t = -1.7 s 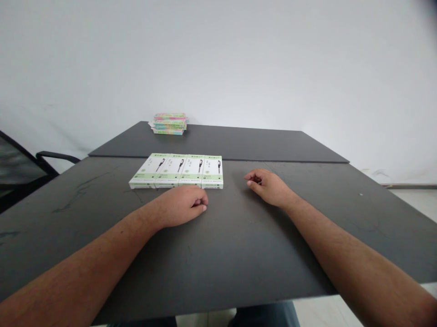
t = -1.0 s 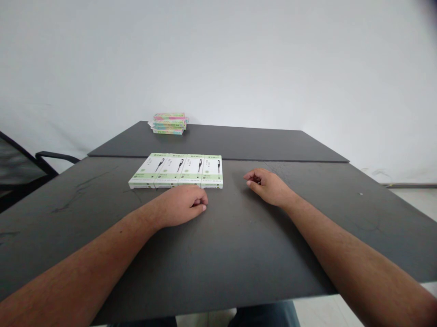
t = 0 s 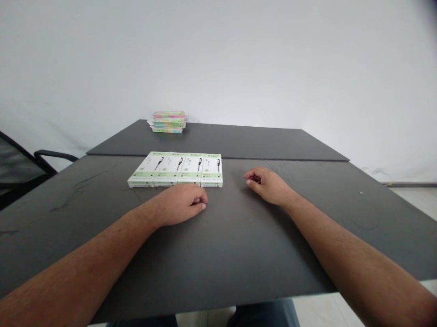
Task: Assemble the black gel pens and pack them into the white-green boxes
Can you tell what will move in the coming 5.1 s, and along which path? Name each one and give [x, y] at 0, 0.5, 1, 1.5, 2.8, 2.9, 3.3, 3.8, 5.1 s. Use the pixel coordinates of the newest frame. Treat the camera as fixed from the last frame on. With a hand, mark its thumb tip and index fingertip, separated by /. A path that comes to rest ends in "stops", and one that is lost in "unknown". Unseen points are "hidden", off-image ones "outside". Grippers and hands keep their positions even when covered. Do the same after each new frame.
left hand: [201, 206]/[201, 207] [201, 205]/[202, 207] [201, 205]/[201, 207] [201, 205]/[201, 207] [201, 205]/[201, 207] [201, 205]/[201, 207] [201, 205]/[202, 206] [201, 206]/[201, 207] [168, 167]/[155, 161]
right hand: [248, 182]/[244, 180] [248, 182]/[244, 180] [248, 182]/[244, 180] [248, 182]/[244, 181] [247, 183]/[243, 181] [247, 183]/[243, 181] [247, 183]/[243, 181] [247, 183]/[243, 180] [239, 191]/[232, 173]

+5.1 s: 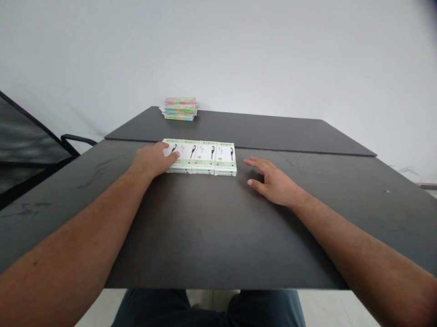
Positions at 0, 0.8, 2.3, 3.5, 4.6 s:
white-green pen box: [163, 154] [205, 158] [206, 157] [206, 158] hidden
white-green pen box: [184, 155] [225, 159] [225, 158] [224, 161] [220, 159]
white-green pen box: [204, 156] [244, 160] [244, 159] [244, 162] [247, 162]
white-green pen box: [225, 157] [263, 162] [263, 160] [264, 164] [273, 164]
left hand: [179, 153]/[166, 147] [213, 179]/[212, 155] [212, 172]/[216, 157] [214, 175]/[215, 159] unknown
right hand: [250, 181]/[243, 162] [253, 178]/[256, 158] [251, 175]/[254, 154] [247, 182]/[244, 162] [257, 180]/[258, 158]

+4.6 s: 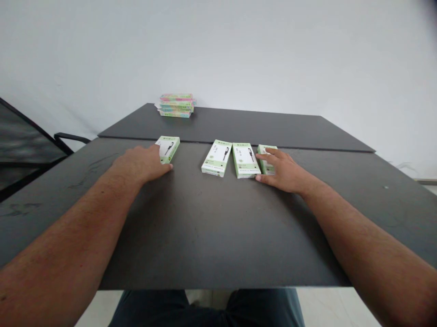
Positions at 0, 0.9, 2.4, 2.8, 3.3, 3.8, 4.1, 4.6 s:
white-green pen box: hidden [160, 153] [172, 153] [171, 154] [171, 154] [174, 153] stops
white-green pen box: [217, 157] [207, 156] [199, 154] [199, 155] [211, 157] stops
right hand: [255, 177]/[256, 155] [261, 165]/[263, 154] stops

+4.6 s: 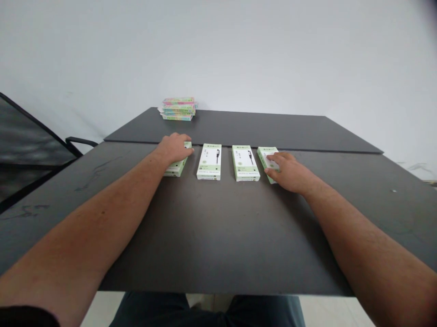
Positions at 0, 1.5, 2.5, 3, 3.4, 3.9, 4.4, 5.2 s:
left hand: [192, 149]/[188, 140] [189, 150]/[189, 144] [186, 161]/[178, 149] [195, 153]/[188, 132] [191, 151]/[192, 143] [191, 151]/[192, 141] [192, 150]/[193, 142] [192, 151]/[189, 142]

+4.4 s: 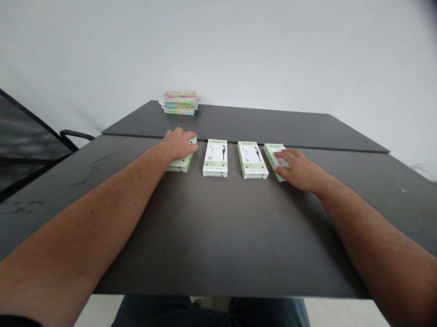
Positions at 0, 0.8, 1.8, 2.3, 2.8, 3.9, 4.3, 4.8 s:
left hand: [196, 146]/[196, 137] [195, 146]/[192, 137] [218, 151]/[217, 134] [216, 172]/[224, 156] stops
right hand: [273, 166]/[273, 155] [273, 167]/[271, 155] [272, 167]/[272, 155] [271, 167]/[272, 155] [258, 173]/[255, 151] [272, 163]/[282, 148] [273, 163]/[284, 147] [274, 168]/[281, 151]

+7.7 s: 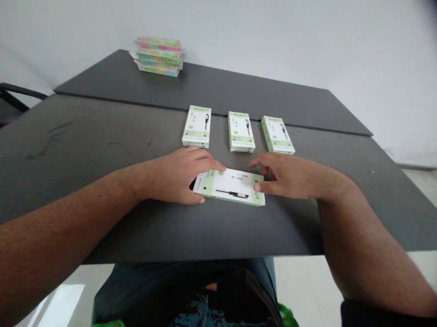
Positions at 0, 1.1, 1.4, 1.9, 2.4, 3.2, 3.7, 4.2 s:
white-green pen box: [229, 186] [228, 147] [239, 145] [235, 155] [234, 156] [233, 163] [235, 160] [232, 165]
left hand: [201, 197]/[221, 172] [209, 136]/[216, 140] [218, 168]/[217, 125] [224, 188]/[227, 137] [219, 196]/[223, 136] [215, 202]/[234, 167] [216, 199]/[234, 164] [217, 207]/[236, 158]
right hand: [253, 187]/[249, 168] [257, 138]/[253, 139] [267, 126]/[267, 126] [260, 132]/[260, 130] [258, 135]/[254, 130] [255, 140]/[248, 131] [254, 140]/[252, 130] [246, 145]/[247, 135]

